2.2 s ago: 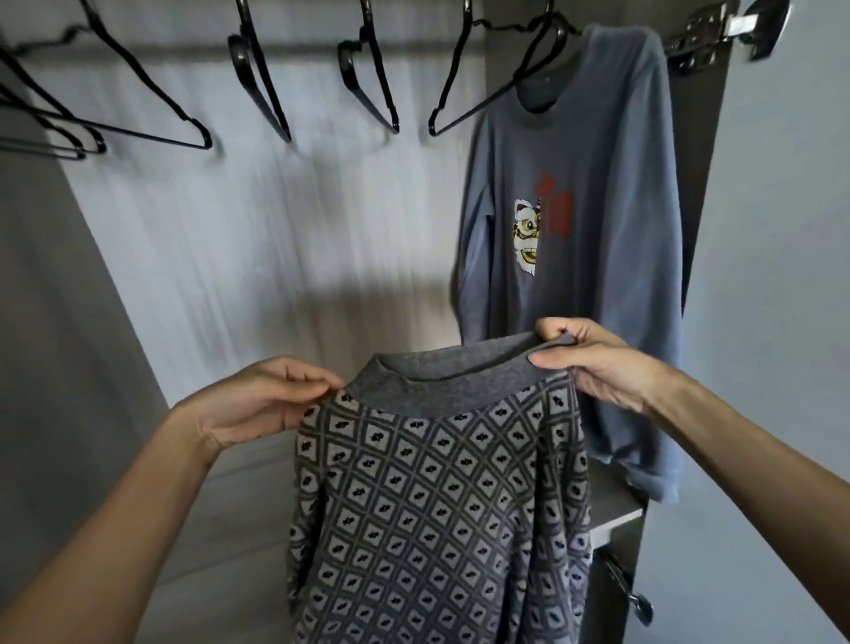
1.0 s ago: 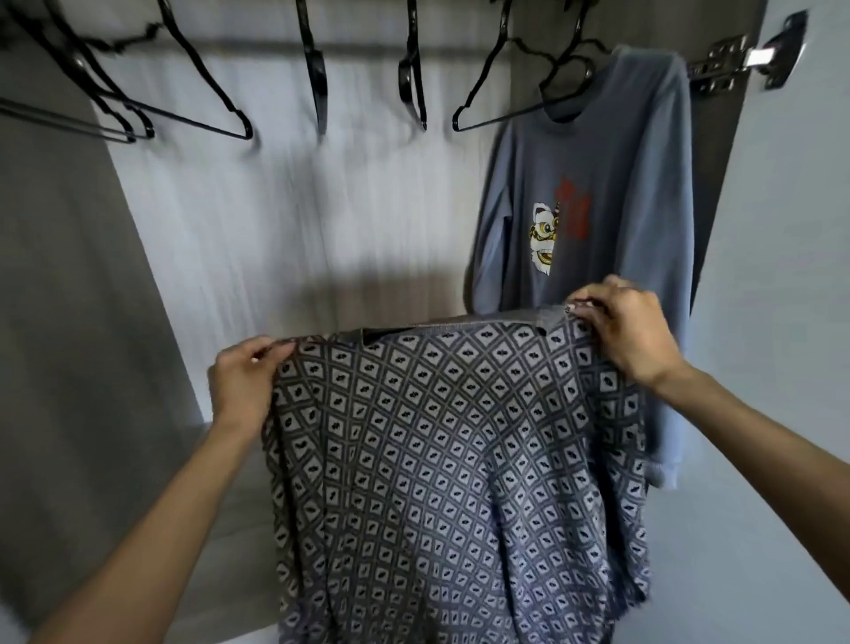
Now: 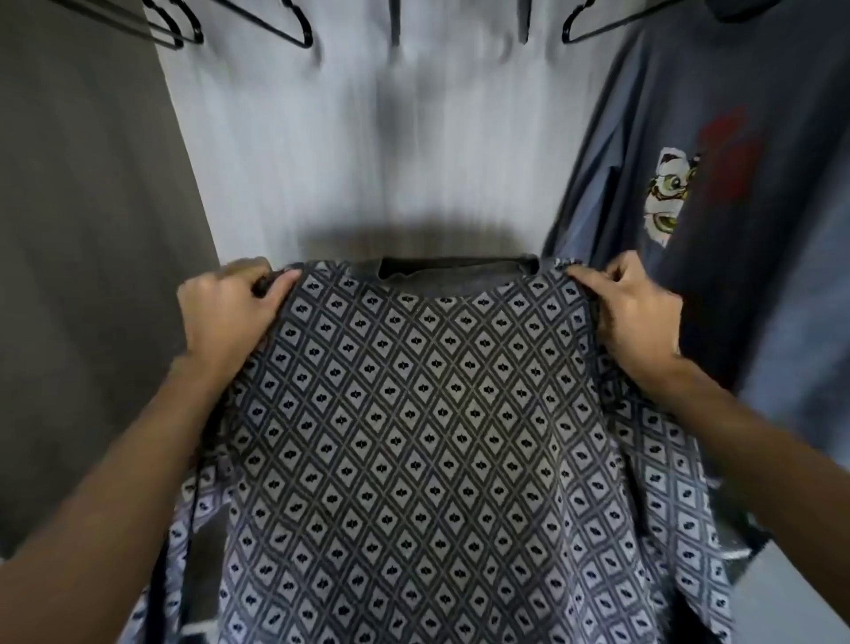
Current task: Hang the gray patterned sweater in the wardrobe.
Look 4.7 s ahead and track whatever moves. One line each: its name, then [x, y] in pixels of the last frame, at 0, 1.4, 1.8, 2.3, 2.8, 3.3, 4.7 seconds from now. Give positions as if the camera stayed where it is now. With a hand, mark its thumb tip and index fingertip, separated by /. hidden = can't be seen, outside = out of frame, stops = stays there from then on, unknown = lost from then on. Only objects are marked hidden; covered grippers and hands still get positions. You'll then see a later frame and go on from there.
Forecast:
gray patterned sweater: [425, 465] [463, 392] [463, 392] [463, 392] [463, 392] [463, 392] [460, 487]
black clothes hanger: [604, 27] [604, 27] [604, 27] outside outside [597, 209] [525, 347]
left hand: [295, 265]/[267, 291] [431, 341]/[428, 324] [492, 174]/[489, 182] [561, 124]/[554, 141] [544, 124]/[540, 140] [524, 256]/[507, 234] [412, 388]/[405, 380]
right hand: [602, 297]/[576, 264] [501, 332]/[496, 324] [595, 181]/[599, 165] outside outside [747, 144]/[731, 199] [543, 346]/[539, 362]

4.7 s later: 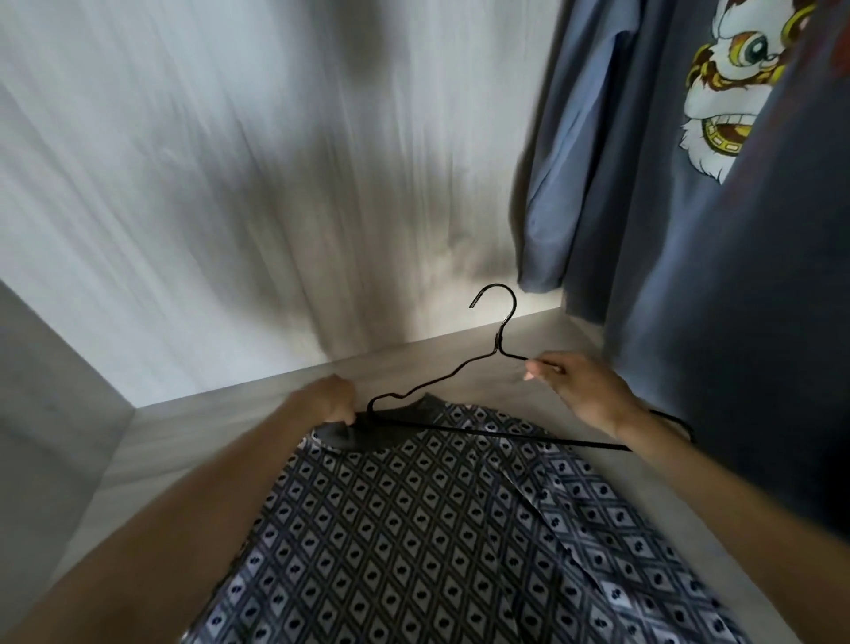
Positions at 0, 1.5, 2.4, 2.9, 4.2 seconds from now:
gray patterned sweater: [432, 544] [344, 556] [349, 558] [368, 560] [360, 568]
black clothes hanger: [499, 372] [334, 363] [289, 365] [272, 369] [302, 381]
left hand: [352, 418]/[342, 403] [298, 392]/[301, 414] [276, 345]/[285, 382] [252, 354]/[258, 396] [291, 378]/[279, 402]
right hand: [526, 356]/[523, 376] [344, 382]/[361, 395] [424, 417]/[405, 415] [410, 422]/[420, 424] [379, 419]/[397, 406]

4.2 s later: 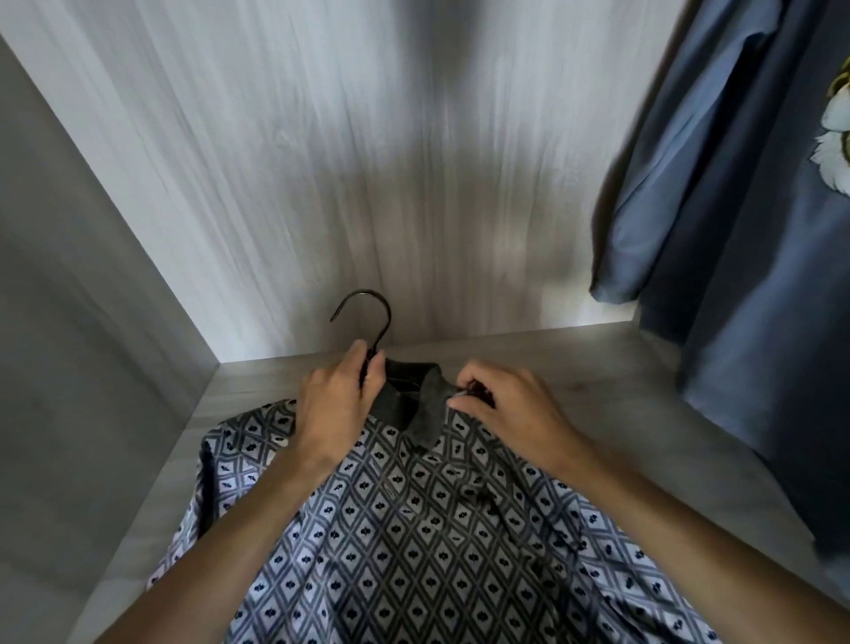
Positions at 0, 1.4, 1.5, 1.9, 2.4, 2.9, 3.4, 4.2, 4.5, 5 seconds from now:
black clothes hanger: [377, 359] [401, 350] [415, 347] [420, 337] [400, 326] [435, 313] [469, 278] hidden hidden hidden
left hand: [373, 353]/[358, 373] [329, 379]/[321, 390] [325, 386]/[312, 398] [340, 369]/[322, 377] [319, 359]/[302, 372] [292, 356]/[291, 371] [307, 323]/[285, 338] unknown
right hand: [448, 403]/[467, 394] [471, 378]/[489, 377] [490, 376]/[505, 374] [547, 382]/[556, 380] [580, 380]/[575, 399] [520, 366]/[539, 355] [592, 362]/[634, 372] unknown

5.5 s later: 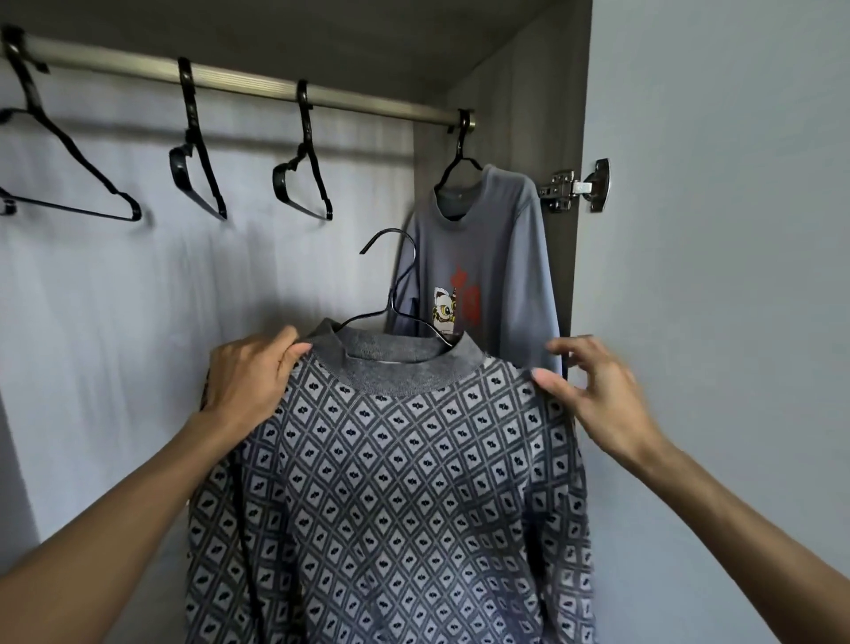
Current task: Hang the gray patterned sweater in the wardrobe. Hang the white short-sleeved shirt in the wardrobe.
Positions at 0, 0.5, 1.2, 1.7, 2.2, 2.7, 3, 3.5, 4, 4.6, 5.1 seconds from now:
gray patterned sweater: [396, 498] [404, 457] [446, 264] [449, 252] [462, 307] [453, 324] [438, 349] stops
black clothes hanger: [392, 313] [401, 269] [421, 133] [420, 153] [429, 181] stops
left hand: [305, 333]/[283, 352] [319, 293]/[300, 321] [393, 181]/[388, 177] [430, 198]/[417, 184] [446, 274]/[428, 252] [438, 396]/[430, 403] [501, 420]/[496, 426] outside unknown
right hand: [533, 370]/[537, 358] [513, 324]/[530, 328] [509, 150]/[535, 157] [490, 160]/[498, 158] [488, 304]/[491, 278] [511, 448]/[503, 438] [527, 468]/[515, 465] outside unknown

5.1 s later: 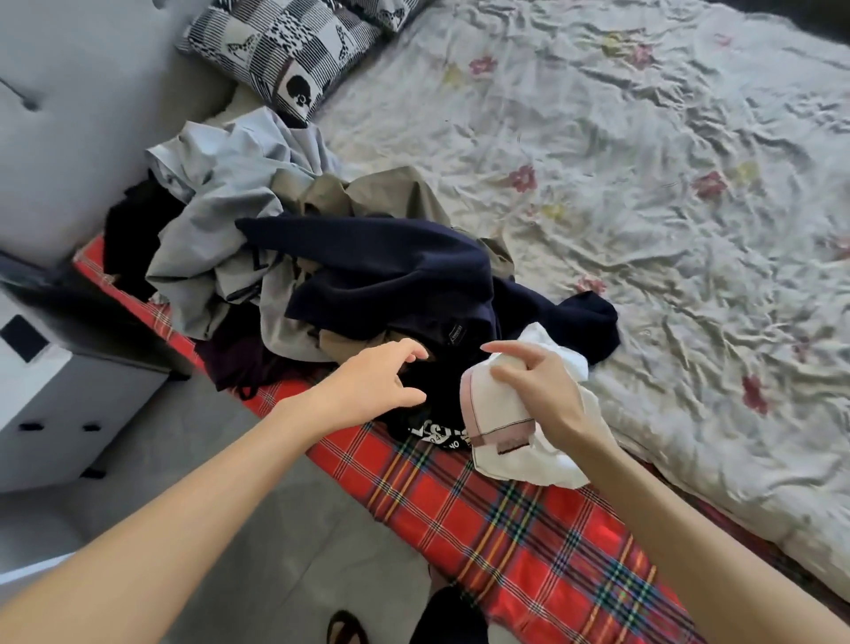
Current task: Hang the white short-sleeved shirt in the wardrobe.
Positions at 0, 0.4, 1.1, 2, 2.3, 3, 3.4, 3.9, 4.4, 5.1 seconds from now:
white short-sleeved shirt: [529, 418] [226, 490] hidden hidden hidden hidden hidden hidden hidden hidden
left hand: [426, 396]/[429, 353] outside unknown
right hand: [491, 367]/[474, 350] outside unknown

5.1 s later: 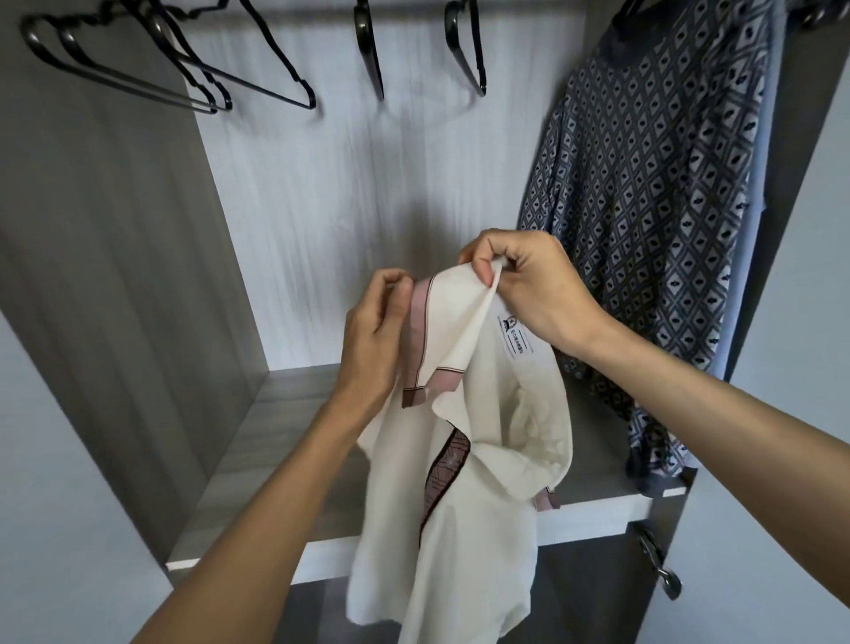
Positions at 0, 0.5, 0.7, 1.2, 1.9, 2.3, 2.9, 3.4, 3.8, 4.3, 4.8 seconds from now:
white short-sleeved shirt: [458, 458] [437, 479] [399, 483] [394, 493] [467, 436] [471, 427] [411, 448] [419, 453] [430, 439] stops
left hand: [409, 285]/[419, 295] [458, 308]/[458, 310] [422, 311]/[423, 318] [377, 291]/[379, 299] [311, 314]/[285, 333] [286, 272]/[254, 295] [332, 361]/[317, 353] [461, 371]/[446, 387] [450, 366]/[454, 369] [447, 371]/[454, 362] [419, 354]/[418, 346]
right hand: [486, 286]/[480, 282] [495, 478]/[486, 453] [513, 441]/[512, 422] [497, 449]/[482, 436] [555, 250]/[565, 237] [603, 255]/[624, 247] [450, 344]/[462, 338] [477, 387]/[498, 399] [493, 371]/[487, 369] [473, 372]/[466, 368] [472, 361]/[466, 362]

